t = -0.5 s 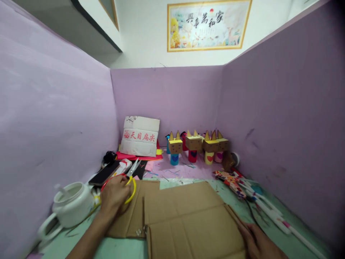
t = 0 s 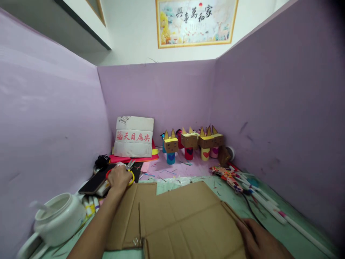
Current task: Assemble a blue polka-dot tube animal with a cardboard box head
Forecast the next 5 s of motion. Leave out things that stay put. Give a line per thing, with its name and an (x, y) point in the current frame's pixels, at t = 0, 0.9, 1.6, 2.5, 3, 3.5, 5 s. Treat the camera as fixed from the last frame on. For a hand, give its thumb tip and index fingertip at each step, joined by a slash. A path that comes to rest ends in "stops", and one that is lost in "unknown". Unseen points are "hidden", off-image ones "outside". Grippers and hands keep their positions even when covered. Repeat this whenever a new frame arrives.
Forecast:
large creased cardboard sheet: (190, 227) (185, 227) (187, 230) (205, 236) (204, 235) (203, 233) (200, 228)
left hand: (128, 172)/(126, 171) (122, 187)/(118, 195) (131, 183)/(126, 191) (122, 222)/(126, 210) (122, 202)/(115, 199) (113, 214)/(113, 199) unknown

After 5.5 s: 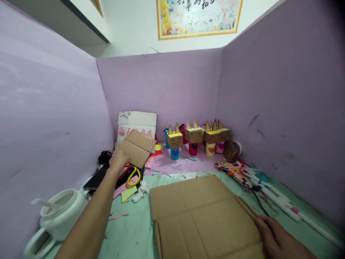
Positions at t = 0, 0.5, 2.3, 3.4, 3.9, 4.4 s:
large creased cardboard sheet: (202, 222) (200, 212) (181, 214) (182, 210) (185, 220) (188, 221)
left hand: (129, 155)/(126, 153) (151, 181)/(152, 180) (152, 194)/(154, 184) (152, 196)/(155, 183) (156, 198)/(156, 188) (139, 184)/(142, 183)
right hand: (256, 218)/(253, 220) (253, 208)/(248, 211) (210, 186)/(212, 190) (209, 185)/(209, 188) (216, 191)/(210, 183) (215, 188)/(215, 186)

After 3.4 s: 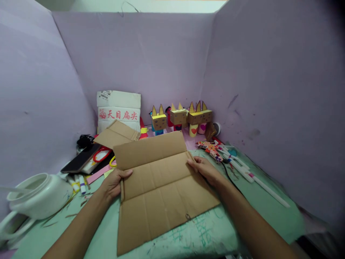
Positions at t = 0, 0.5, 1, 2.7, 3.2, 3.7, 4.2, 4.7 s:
large creased cardboard sheet: (162, 183) (164, 191) (165, 191) (173, 189) (172, 200) (174, 203) (178, 205) (180, 204)
left hand: (134, 174)/(137, 163) (137, 176)/(138, 167) (117, 164)/(121, 163) (134, 173)/(136, 168) (131, 205)/(130, 205) (131, 206)/(120, 217) (134, 212)/(116, 224) (132, 212)/(122, 231)
right hand: (186, 161)/(186, 164) (191, 166)/(188, 159) (191, 163)/(191, 161) unknown

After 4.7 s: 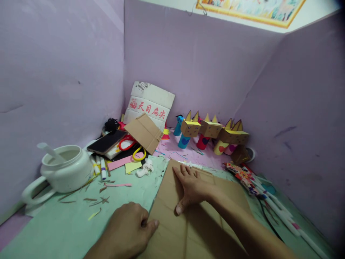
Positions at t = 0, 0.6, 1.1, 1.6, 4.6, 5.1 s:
large creased cardboard sheet: (199, 219) (199, 219) (199, 219) (199, 219) (187, 219) (189, 225)
right hand: (177, 218)/(175, 166) (178, 217)/(174, 165) (174, 215)/(174, 164) (174, 212)/(173, 163) (265, 243)/(255, 237) (274, 246)/(259, 234)

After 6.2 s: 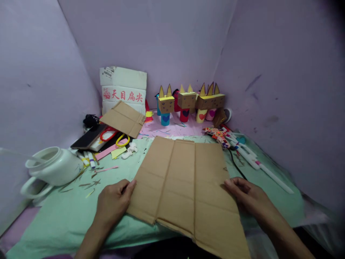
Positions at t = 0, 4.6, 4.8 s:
large creased cardboard sheet: (179, 181) (159, 161) (160, 160)
right hand: (222, 181)/(226, 190) (142, 160)/(161, 134) (142, 158)/(161, 134)

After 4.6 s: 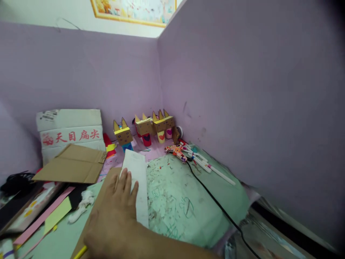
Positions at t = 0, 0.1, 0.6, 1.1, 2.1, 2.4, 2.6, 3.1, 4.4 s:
red and yellow handled scissors: hidden hidden hidden (121, 235) hidden hidden hidden (111, 217) hidden
large creased cardboard sheet: (116, 209) (117, 207) (116, 207) (137, 210) (131, 178) (134, 155) (133, 143) (142, 145) (141, 148)
right hand: (91, 219)/(116, 174) (91, 217)/(116, 173) (127, 207)/(137, 171) (168, 199)/(163, 191) (160, 191)/(156, 181) (159, 171)/(158, 162) (159, 161)/(158, 152) (162, 163)/(162, 154) (158, 170)/(159, 162)

